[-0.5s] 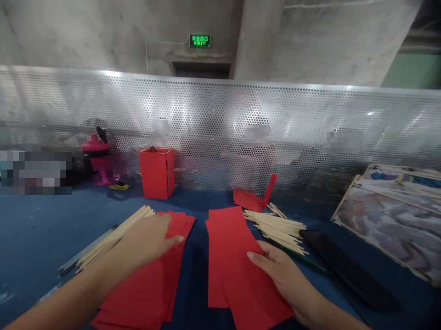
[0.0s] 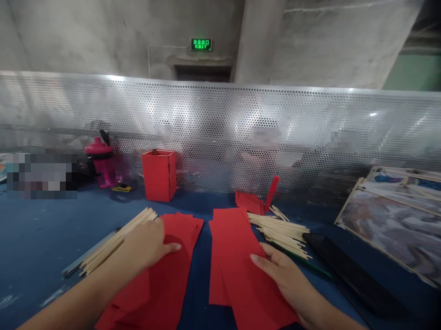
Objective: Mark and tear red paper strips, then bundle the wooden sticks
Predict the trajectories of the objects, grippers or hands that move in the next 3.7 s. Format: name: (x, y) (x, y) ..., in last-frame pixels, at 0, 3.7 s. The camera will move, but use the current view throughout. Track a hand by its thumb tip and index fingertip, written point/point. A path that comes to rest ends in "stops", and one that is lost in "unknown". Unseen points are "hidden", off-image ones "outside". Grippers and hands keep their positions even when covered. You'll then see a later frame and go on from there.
stack of red paper strips: (236, 266) (202, 266)
left hand: (178, 241)/(164, 233) (174, 251)/(166, 245)
right hand: (248, 252)/(240, 247) (241, 314)/(238, 259)

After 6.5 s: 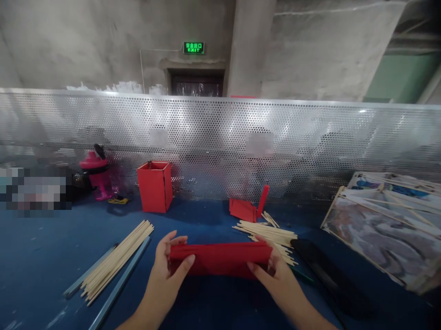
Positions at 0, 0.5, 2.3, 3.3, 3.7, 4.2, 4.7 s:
stack of red paper strips: (220, 258) (221, 258) (219, 270) (218, 272) (218, 270) (216, 264) (214, 264)
left hand: (188, 253)/(176, 235) (190, 255)/(185, 241) unknown
right hand: (250, 258)/(251, 237) (253, 259)/(250, 237) (257, 250)/(256, 257) (251, 252)/(248, 262) (246, 269)/(241, 262) (246, 271)/(239, 271) (246, 270)/(241, 273)

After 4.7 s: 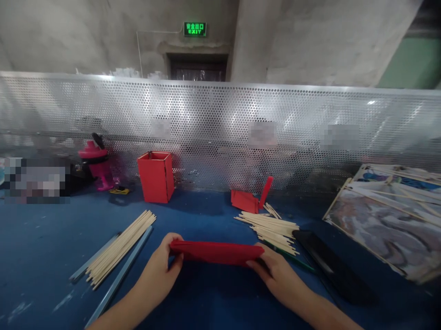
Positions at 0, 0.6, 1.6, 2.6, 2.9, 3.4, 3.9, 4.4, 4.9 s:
stack of red paper strips: (216, 252) (217, 251) (210, 247) (217, 274) (205, 278) stops
bunch of short wooden sticks: (271, 230) (271, 230) (271, 230) (271, 230) (271, 230) (271, 230) (271, 230) (269, 230) (260, 225)
green pen: (291, 258) (291, 258) (291, 258) (291, 258) (291, 258) (276, 252) (263, 268) stops
left hand: (183, 253)/(185, 244) (182, 251)/(187, 244) (198, 251)/(192, 244) (200, 261)/(196, 267) (185, 266)/(187, 253) (177, 271)/(185, 256) (178, 267)/(185, 259) (180, 260)/(186, 255) (179, 261)/(186, 255)
right hand: (249, 259)/(243, 261) (248, 258)/(239, 258) (236, 269)/(232, 265) (233, 273)/(239, 285) (257, 256)/(255, 258) (294, 261)/(289, 265) (271, 255)/(266, 258) (287, 255)/(266, 215) (275, 241)/(266, 229)

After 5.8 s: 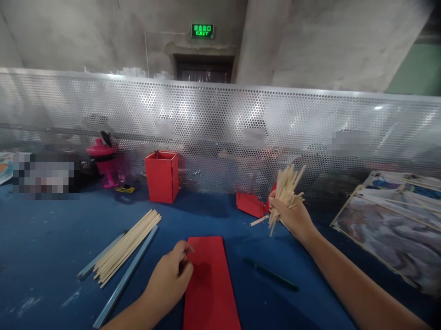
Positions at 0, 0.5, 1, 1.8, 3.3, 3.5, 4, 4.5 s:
stack of red paper strips: (210, 282) (210, 282) (210, 282) (210, 276) (199, 201) stops
bunch of short wooden sticks: (285, 197) (275, 216) (279, 214) (274, 214) (261, 224) (259, 227) (255, 227) (263, 230)
left hand: (185, 263)/(192, 257) (185, 263)/(193, 258) (200, 243)/(201, 235) (204, 274)/(208, 240) (190, 203)/(186, 197) (196, 208)/(192, 199) (235, 238)/(235, 218) (232, 235)/(234, 220)
right hand: (268, 199)/(268, 197) (257, 216)/(262, 216) (256, 216)/(261, 219) (255, 219)/(259, 224) (281, 236)/(273, 233) (280, 236)/(269, 233) (260, 236)/(254, 226) (275, 245)/(271, 232)

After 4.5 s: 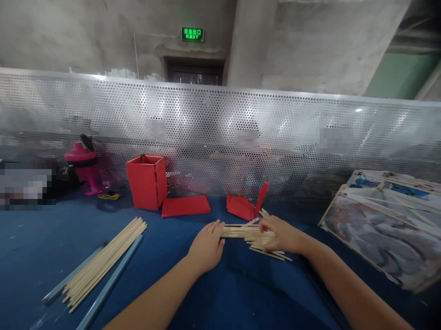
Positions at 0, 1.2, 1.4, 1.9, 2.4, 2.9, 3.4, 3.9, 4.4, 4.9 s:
bunch of short wooden sticks: (249, 236) (248, 237) (249, 237) (248, 238) (246, 237) (289, 280) stops
green pen: (256, 278) (256, 278) (256, 278) (256, 278) (256, 278) (247, 266) (239, 256) (242, 230) (235, 237) (218, 242)
left hand: (222, 241)/(224, 224) (221, 240)/(224, 225) (221, 241)/(224, 224) (220, 240)/(224, 228) (217, 237)/(219, 226) (217, 236)/(219, 226) (217, 234)/(219, 225) (218, 227)/(221, 218) (220, 235)/(224, 236) (204, 238)/(207, 238)
right hand: (265, 249)/(260, 236) (283, 284)/(264, 255) (283, 271)/(265, 254) (280, 259)/(254, 235) (275, 249)/(257, 239) (254, 276)/(246, 277) (247, 260)/(244, 258) (247, 233)/(248, 231) (240, 239)/(237, 236) (230, 242)/(219, 236)

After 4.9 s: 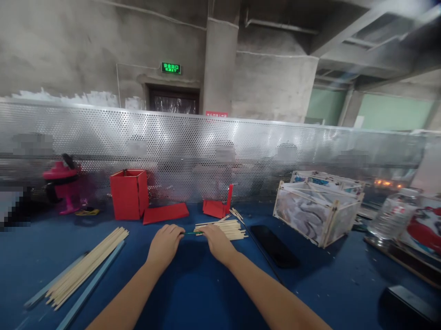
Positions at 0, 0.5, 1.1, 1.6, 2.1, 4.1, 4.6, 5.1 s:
green pen: (194, 234) (192, 230) (191, 231) (192, 230) (201, 217) (209, 220) stops
black smartphone: (274, 246) (274, 246) (274, 246) (274, 246) (274, 246) (272, 246) (269, 238) (267, 223)
right hand: (204, 234)/(195, 231) (209, 235)/(197, 229) (207, 233)/(197, 229) (206, 233)/(197, 229) (205, 221)/(204, 215) (261, 227)/(261, 225) (259, 232)/(263, 231) (264, 211)/(262, 212)

